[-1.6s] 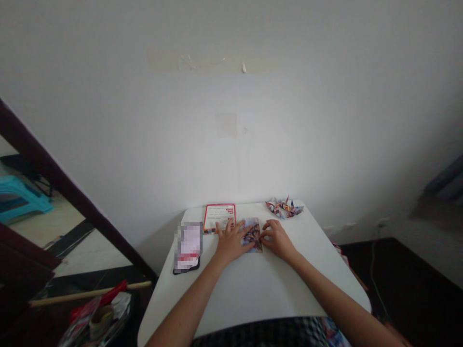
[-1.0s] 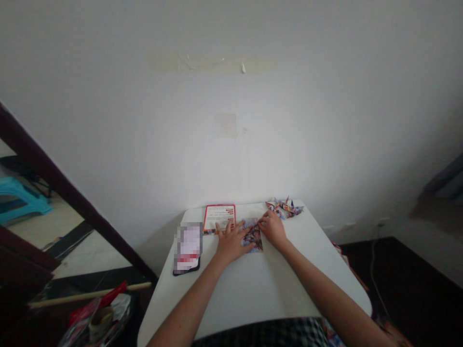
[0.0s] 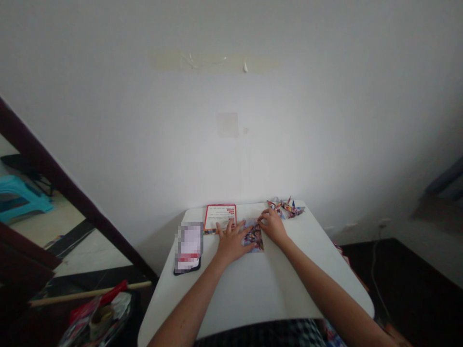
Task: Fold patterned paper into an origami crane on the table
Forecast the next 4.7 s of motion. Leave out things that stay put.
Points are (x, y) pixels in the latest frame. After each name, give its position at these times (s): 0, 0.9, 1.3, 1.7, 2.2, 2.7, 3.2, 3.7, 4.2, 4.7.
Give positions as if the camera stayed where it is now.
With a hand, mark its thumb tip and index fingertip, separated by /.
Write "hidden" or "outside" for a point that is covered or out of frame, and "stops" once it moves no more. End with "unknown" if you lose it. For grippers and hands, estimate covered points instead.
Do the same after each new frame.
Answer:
colorful patterned origami paper: (253, 235) (252, 234) (250, 230) (250, 229) (250, 228) (250, 228) (250, 229) (254, 226) (256, 229) (256, 230)
left hand: (254, 244)/(253, 227) (255, 244)/(253, 228) (252, 240)/(249, 226) (252, 244)/(251, 232) (251, 240)/(250, 233) (252, 239)/(250, 233) (250, 241)/(247, 220) (249, 243)/(249, 231) (253, 251)/(251, 231) (252, 247)/(251, 237)
right hand: (260, 222)/(259, 221) (266, 250)/(262, 238) (260, 244)/(255, 234) (259, 243)/(254, 233) (258, 242)/(254, 233) (260, 235)/(255, 235) (263, 237)/(252, 226) (268, 231)/(267, 228) (268, 239)/(258, 231) (263, 248)/(259, 233)

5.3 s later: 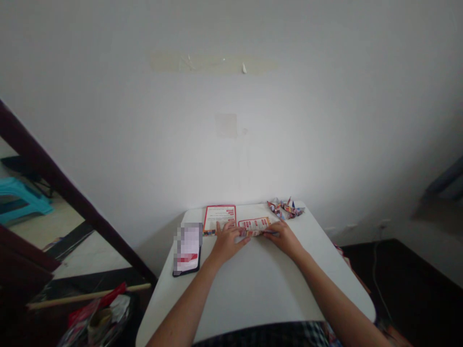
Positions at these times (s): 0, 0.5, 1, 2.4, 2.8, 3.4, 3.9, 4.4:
right hand: (265, 235)/(263, 232) (264, 231)/(264, 219) (262, 236)/(261, 230) (264, 233)/(265, 227) stops

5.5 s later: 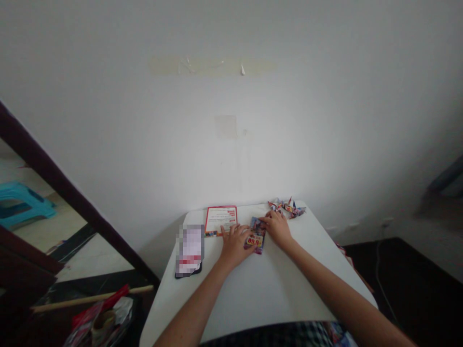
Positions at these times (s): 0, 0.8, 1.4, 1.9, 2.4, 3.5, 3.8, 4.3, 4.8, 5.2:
right hand: (264, 225)/(259, 219) (261, 223)/(258, 221) (262, 222)/(259, 221) (263, 225)/(260, 222) (264, 236)/(261, 231) (268, 248)/(265, 243) (267, 249)/(264, 244) (264, 232)/(263, 231) (263, 223)/(263, 223) (264, 218)/(262, 219)

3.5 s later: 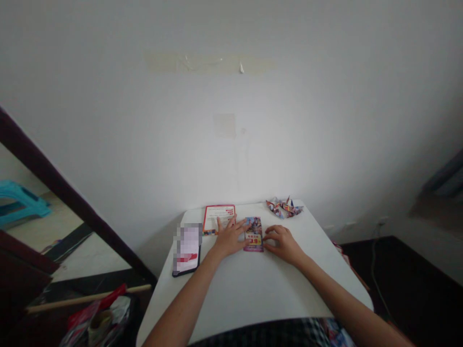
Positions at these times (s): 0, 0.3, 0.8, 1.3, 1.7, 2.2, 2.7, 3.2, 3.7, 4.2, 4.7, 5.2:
right hand: (266, 245)/(263, 241) (265, 246)/(262, 242) (262, 230)/(261, 229) (261, 221)/(261, 221) (261, 217)/(260, 218) (263, 216)/(261, 217) (261, 219)/(261, 221) (262, 228)/(259, 224) (263, 244)/(259, 237) (264, 256)/(259, 239) (265, 244)/(261, 239) (265, 240)/(260, 234)

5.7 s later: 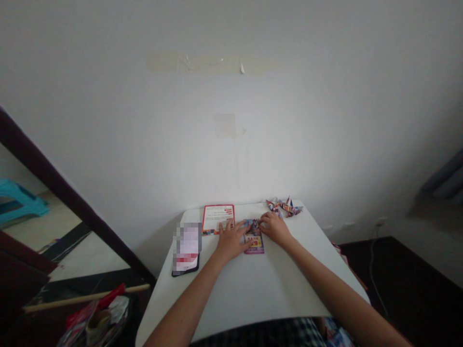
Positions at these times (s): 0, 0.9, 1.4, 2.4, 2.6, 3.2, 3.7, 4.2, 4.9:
right hand: (260, 227)/(259, 224) (261, 216)/(261, 218) (260, 220)/(261, 219) (265, 251)/(260, 238) (265, 253)/(259, 240) (269, 234)/(256, 232) (268, 236)/(260, 227) (267, 240)/(261, 230) (263, 241)/(262, 233)

